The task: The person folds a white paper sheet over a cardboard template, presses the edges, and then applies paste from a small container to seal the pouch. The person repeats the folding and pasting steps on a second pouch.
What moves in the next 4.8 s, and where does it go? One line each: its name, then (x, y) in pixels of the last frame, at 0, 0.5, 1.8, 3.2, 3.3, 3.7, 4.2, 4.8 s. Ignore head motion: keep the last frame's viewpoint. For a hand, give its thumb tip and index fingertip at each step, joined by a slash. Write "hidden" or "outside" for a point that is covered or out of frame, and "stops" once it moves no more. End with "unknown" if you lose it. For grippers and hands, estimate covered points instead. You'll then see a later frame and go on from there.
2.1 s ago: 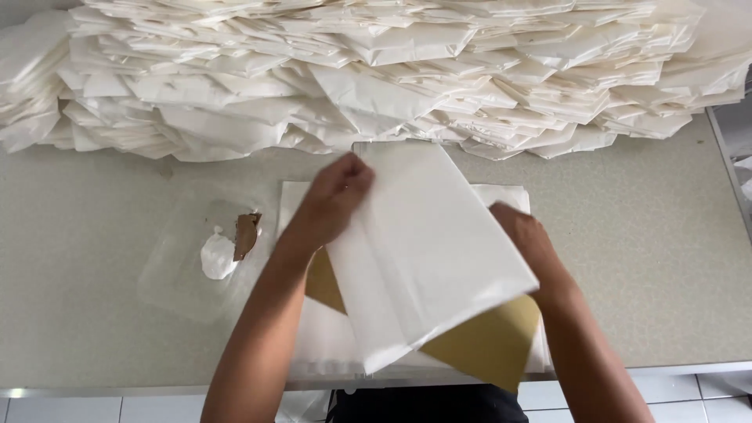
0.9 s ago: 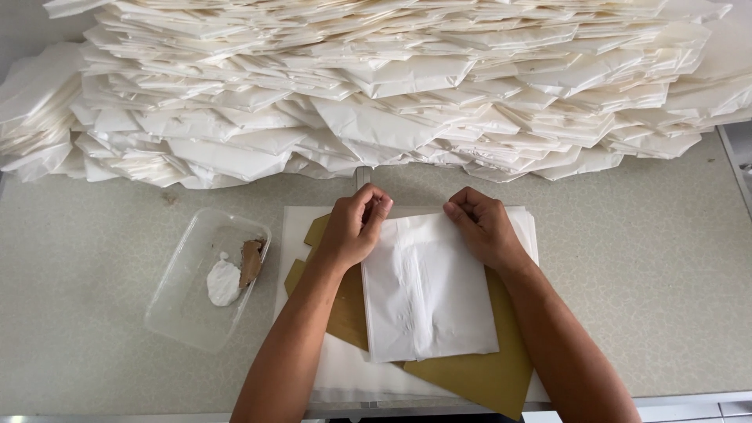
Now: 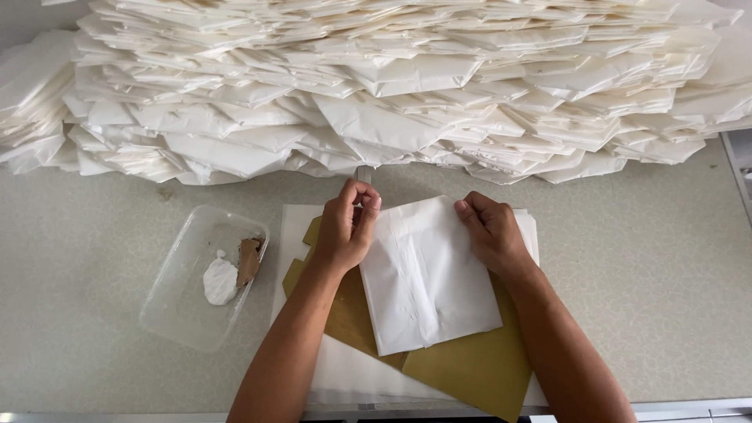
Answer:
white paper pouch: (428, 276) (426, 278) (429, 292) (424, 240) (427, 248) (399, 323) (389, 333) (431, 286)
left hand: (374, 201)/(376, 203) (374, 203)/(373, 208) (380, 216)/(380, 224) (356, 207)/(339, 181) (354, 207)/(341, 198) (390, 255)/(384, 219) (403, 274)/(391, 241) (393, 250)/(358, 244)
right hand: (464, 203)/(461, 224) (469, 204)/(468, 225) (441, 246)/(444, 217) (497, 224)/(477, 255) (502, 217)/(509, 244) (434, 232)/(418, 216) (399, 258)/(390, 251) (448, 211)/(445, 214)

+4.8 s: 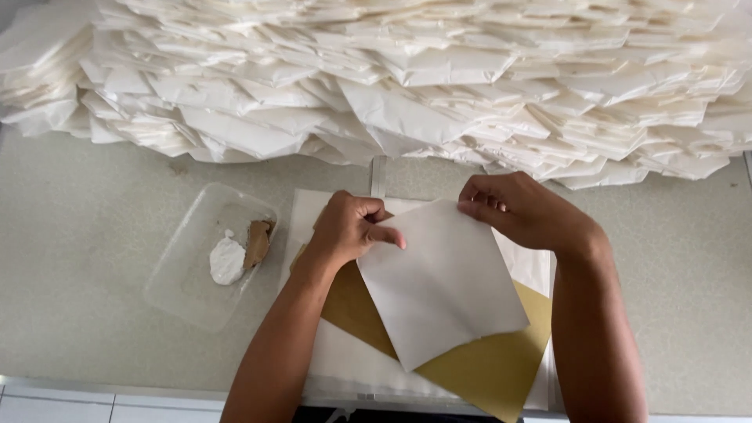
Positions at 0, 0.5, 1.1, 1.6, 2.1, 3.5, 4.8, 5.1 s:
white paper pouch: (442, 282) (432, 274) (454, 285) (453, 259) (434, 256) outside hidden hidden
gold cardboard template: (461, 358) (461, 358) (461, 358) (461, 358) (461, 358) (461, 358) (416, 318) (437, 326)
left hand: (406, 243)/(370, 233) (402, 223)/(365, 232) (399, 222)/(386, 212) (392, 198)/(374, 214) (382, 205)/(363, 218) outside (452, 242)/(439, 229) (470, 259)/(463, 257)
right hand: (467, 208)/(462, 210) (454, 207)/(449, 209) (461, 205)/(460, 209) (470, 183)/(467, 194) (484, 196)/(488, 198) outside (472, 334)/(488, 262) (503, 334)/(519, 255)

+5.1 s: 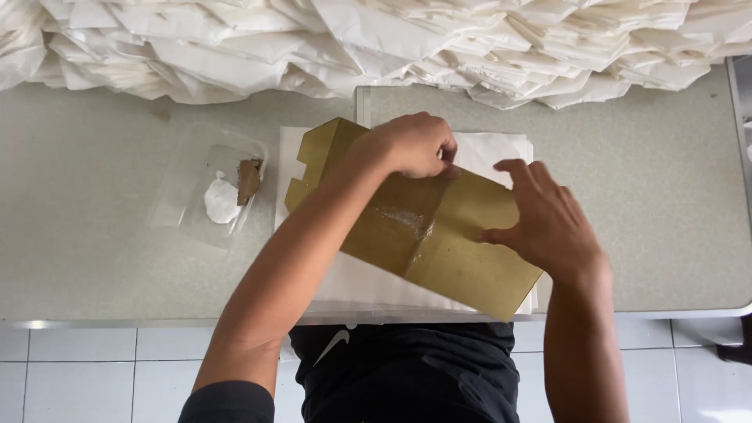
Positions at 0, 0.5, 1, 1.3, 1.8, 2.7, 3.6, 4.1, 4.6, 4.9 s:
gold cardboard template: (421, 226) (449, 164) (392, 180) (409, 161) (414, 159) (406, 160) (403, 157) (407, 164) (410, 150) (417, 148)
white paper sheet: (370, 284) (370, 284) (370, 284) (370, 284) (370, 284) (370, 284) (488, 214) (497, 211) (494, 217) (494, 217)
left hand: (452, 174)/(446, 175) (405, 109)/(397, 120) (358, 147)/(345, 115) (360, 147)/(347, 139) (367, 135)/(354, 137) (358, 133)/(342, 146) (358, 137)/(344, 144) (361, 145)/(347, 151) (364, 129)/(351, 134) (368, 126)/(355, 129)
right hand: (484, 239)/(499, 166) (561, 125)/(630, 92) (415, 105)/(419, 91) (467, 100)/(493, 71) (489, 90)/(485, 88) (488, 133)/(499, 119) (512, 165)/(534, 149) (529, 159)/(532, 163) (498, 170)/(519, 156) (493, 182)/(522, 156)

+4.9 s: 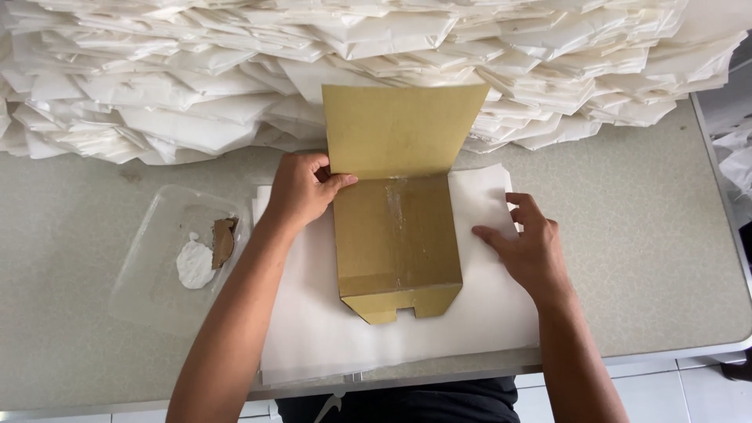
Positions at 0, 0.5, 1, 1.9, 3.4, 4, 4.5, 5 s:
gold cardboard template: (397, 202) (396, 204) (382, 201) (373, 201) (383, 170) (383, 168) (388, 174) (382, 171)
white paper sheet: (482, 270) (483, 272) (426, 232) (413, 257) (425, 267) stops
left hand: (348, 178)/(336, 181) (348, 184)/(338, 188) (345, 180)/(327, 191) (346, 184)/(324, 191) (396, 222)/(390, 224) (394, 215)/(395, 219) (399, 221)/(393, 223) (400, 215)/(391, 219)
right hand: (479, 230)/(506, 201) (492, 233)/(497, 236) (421, 247)/(430, 251) (409, 254)/(421, 214) (445, 207)/(452, 210) (461, 271)/(463, 277) (452, 207)/(458, 214) (458, 231)/(459, 239)

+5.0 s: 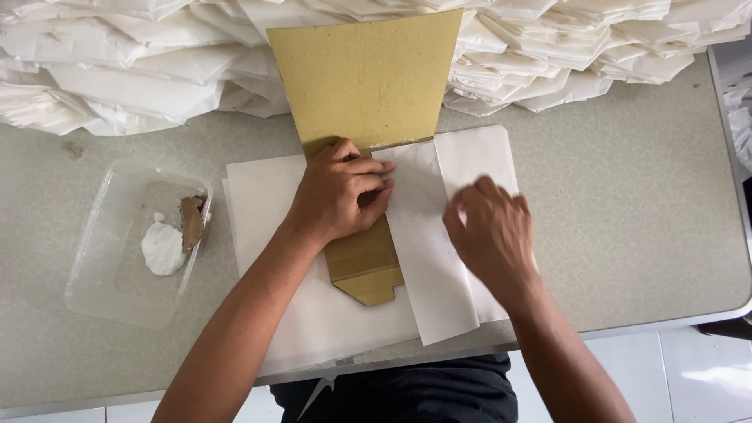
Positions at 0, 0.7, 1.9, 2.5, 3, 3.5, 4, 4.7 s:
gold cardboard template: (369, 139) (370, 138) (369, 158) (371, 158) (374, 158) (372, 159) (378, 144) (374, 158)
left hand: (390, 189)/(381, 193) (389, 191)/(382, 195) (306, 207)/(270, 169) (310, 230)/(271, 181) (291, 231)/(238, 166) (258, 210)/(229, 176) (374, 186)/(367, 168) (315, 173)/(296, 152)
right hand: (454, 204)/(455, 214) (443, 147)/(444, 152) (422, 144)/(429, 137) (422, 143)/(430, 136) (426, 146)/(430, 138) (425, 145)/(430, 136) (420, 153)/(428, 140) (421, 153)/(428, 139)

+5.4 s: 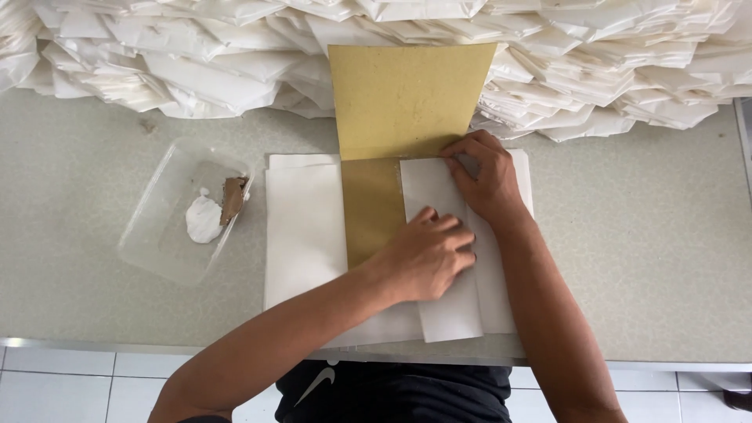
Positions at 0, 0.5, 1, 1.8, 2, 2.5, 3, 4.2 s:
gold cardboard template: (396, 162) (395, 162) (390, 156) (386, 151) (384, 151) (398, 151) (400, 152) (406, 118)
white paper sheet: (432, 197) (440, 290) (432, 244) (425, 206) stops
brown cardboard paste spreader: (233, 199) (233, 199) (233, 199) (220, 203) (213, 200) (187, 211) (191, 222) (360, 165)
clear plastic paste container: (187, 210) (187, 210) (187, 210) (187, 210) (187, 210) (187, 210) (189, 219) (201, 202)
left hand: (456, 267)/(458, 265) (450, 265)/(438, 264) (363, 141)/(311, 94) (362, 153)/(335, 138) (362, 155)/(339, 138) (374, 153)/(356, 133) (373, 151)/(359, 130) (366, 138)/(362, 118)
right hand: (449, 159)/(445, 154) (447, 160)/(443, 154) (448, 160)/(445, 156) (238, 211)/(230, 210) (218, 196)/(221, 196) (190, 199)/(181, 204) (188, 209)/(179, 214) (365, 174)/(372, 152)

